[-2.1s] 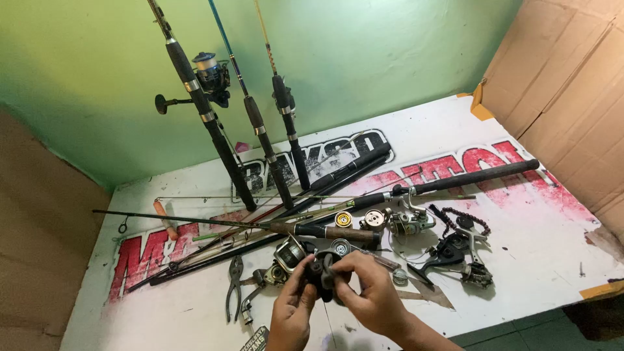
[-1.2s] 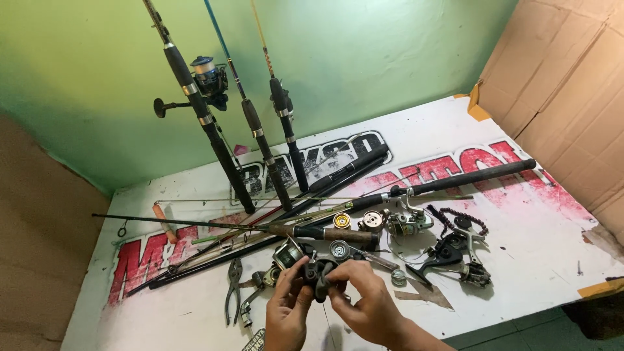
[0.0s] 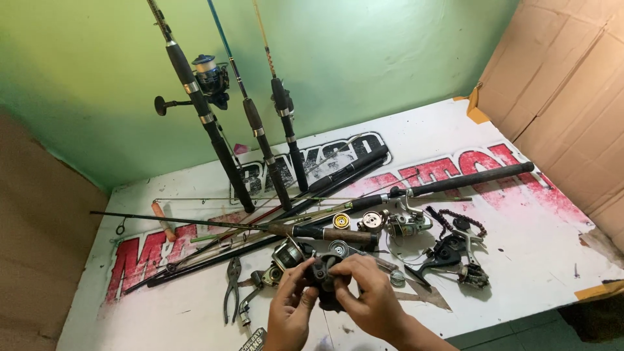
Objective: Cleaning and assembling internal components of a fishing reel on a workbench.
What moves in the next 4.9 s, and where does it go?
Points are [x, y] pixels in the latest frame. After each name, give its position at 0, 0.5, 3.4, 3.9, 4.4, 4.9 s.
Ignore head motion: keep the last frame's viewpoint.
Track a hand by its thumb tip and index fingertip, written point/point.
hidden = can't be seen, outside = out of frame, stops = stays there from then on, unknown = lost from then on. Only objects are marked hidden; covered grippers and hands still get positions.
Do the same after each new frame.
black reel spool: [317, 273] [313, 270] [319, 300] [321, 288] [314, 283] [322, 290]
dark gray piece of sandpaper: [331, 276] [328, 278] [357, 286] [360, 285] [358, 284] [359, 274]
left hand: [316, 288]/[316, 262] [313, 286]/[310, 260] [325, 304]/[317, 291] [328, 298]/[320, 290] [323, 296]/[312, 286] [334, 304]/[318, 292]
right hand: [338, 287]/[332, 277] [333, 299]/[333, 285] [365, 295]/[358, 284] [369, 289]/[364, 279] [369, 284]/[366, 270] [369, 278]/[366, 268]

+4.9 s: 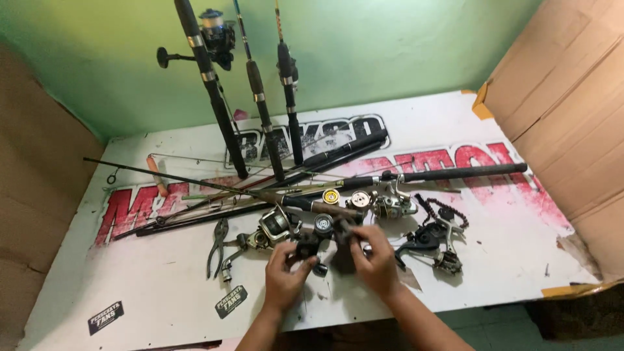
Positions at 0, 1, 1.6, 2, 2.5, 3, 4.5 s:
black reel spool: [306, 248] [317, 229] [318, 228] [317, 229] [315, 231] [315, 228] [315, 236]
dark gray piece of sandpaper: [343, 237] [332, 226] [329, 225] [328, 226] [323, 224] [322, 226] [325, 236]
left hand: [316, 262]/[302, 250] [319, 240]/[313, 237] [318, 238]/[311, 239] [316, 240]/[310, 241] [314, 244]/[308, 244] [315, 240]/[310, 241] [312, 248]/[302, 249]
right hand: [352, 242]/[351, 233] [330, 231]/[328, 218] [328, 230]/[325, 217] [327, 233]/[321, 221] [324, 235]/[318, 222] [320, 232]/[317, 222] [327, 242]/[321, 233]

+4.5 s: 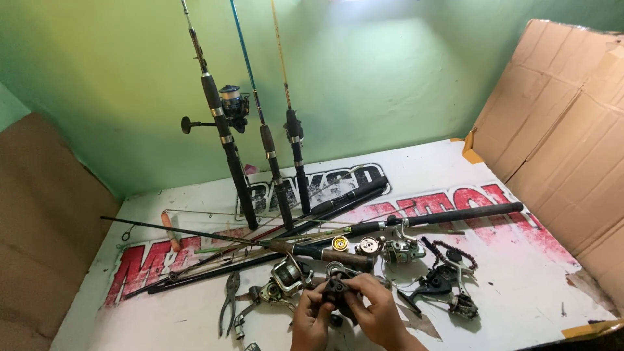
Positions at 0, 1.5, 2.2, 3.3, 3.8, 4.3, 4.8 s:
black reel spool: [333, 292] [328, 299] [296, 300] [314, 313] [301, 308] [305, 307] [330, 298]
dark gray piece of sandpaper: [346, 290] [340, 297] [359, 298] hidden hidden [329, 327] [351, 309]
left hand: [332, 305]/[322, 306] [324, 313]/[316, 313] [292, 316]/[286, 307] [321, 330]/[312, 314] [307, 326]/[297, 311] [310, 331]/[302, 304] [306, 299]/[300, 280]
right hand: [348, 297]/[342, 288] [341, 302]/[334, 293] [369, 287]/[367, 277] [331, 291]/[333, 265] [330, 317]/[330, 308] [317, 333]/[309, 296] [334, 318]/[336, 294]

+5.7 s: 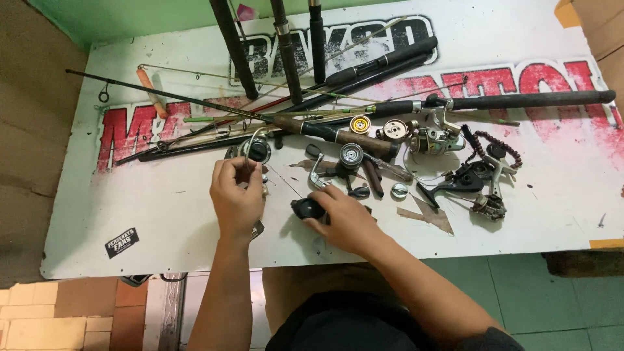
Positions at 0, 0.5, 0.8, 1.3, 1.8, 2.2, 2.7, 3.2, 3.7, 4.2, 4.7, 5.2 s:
dark gray piece of sandpaper: hidden hidden hidden hidden [363, 197] [332, 186] [327, 185] [333, 183] stops
silver and gold spinning reel: [250, 156] [242, 158] [251, 162] [248, 168] stops
silver reel crank handle with dark knob: [314, 171] [314, 171] [316, 168] [316, 177] [304, 182] [298, 187] [292, 195] stops
left hand: [258, 170]/[253, 165] [255, 179]/[255, 172] [264, 187]/[269, 178] [321, 195]/[310, 167] [316, 199]/[312, 181] [320, 205]/[307, 186] [319, 204]/[312, 188] [319, 203]/[318, 192] stops
right hand: [309, 222]/[311, 196] [321, 190]/[328, 180] [332, 188]/[333, 177] [339, 199]/[336, 181] [365, 199]/[368, 168] [331, 210]/[325, 199] [328, 209]/[324, 199] [338, 204]/[335, 196] [340, 201]/[340, 189] [341, 205]/[340, 194] [337, 203]/[334, 197] [333, 211]/[333, 201]

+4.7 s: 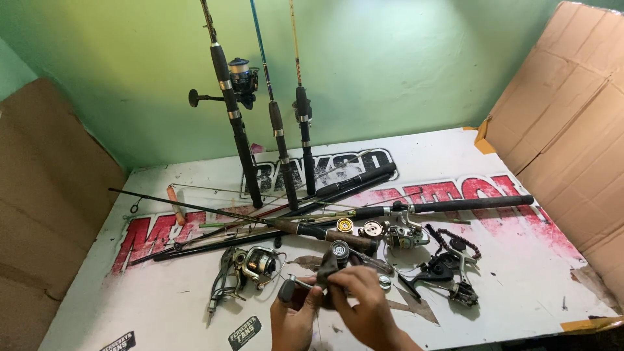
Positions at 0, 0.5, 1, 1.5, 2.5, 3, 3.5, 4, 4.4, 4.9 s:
silver reel crank handle with dark knob: [295, 286] [296, 284] [297, 289] [296, 291] [295, 290] [292, 287] [296, 279] [311, 277] [324, 279] [322, 283]
left hand: [318, 291]/[318, 284] [319, 291]/[316, 281] [321, 294]/[319, 286] [320, 295]/[318, 289] [319, 295]/[318, 286] [315, 292]/[312, 284] [314, 291]/[315, 280] [319, 293]/[323, 277] [329, 296]/[335, 286] [330, 297]/[335, 292]

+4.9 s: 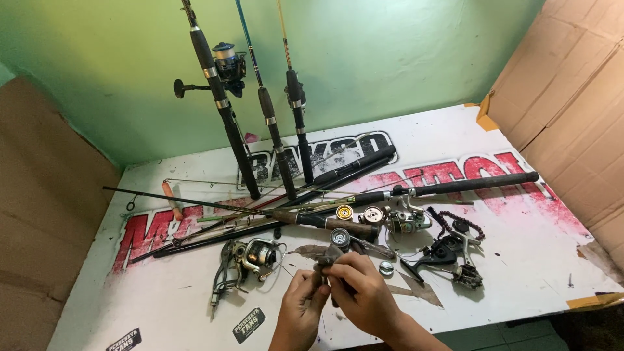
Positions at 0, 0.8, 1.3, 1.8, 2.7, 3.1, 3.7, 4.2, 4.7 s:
silver reel crank handle with dark knob: [320, 274] [317, 278] [310, 285] [306, 267] [302, 263] [305, 269] [307, 273] [313, 271] [317, 270]
left hand: [327, 287]/[333, 283] [328, 288]/[331, 280] [337, 295]/[334, 281] [318, 286]/[318, 275] [324, 289]/[325, 275] [325, 292]/[322, 261] [326, 290]/[324, 262] [332, 289]/[333, 266] [332, 292]/[334, 276]

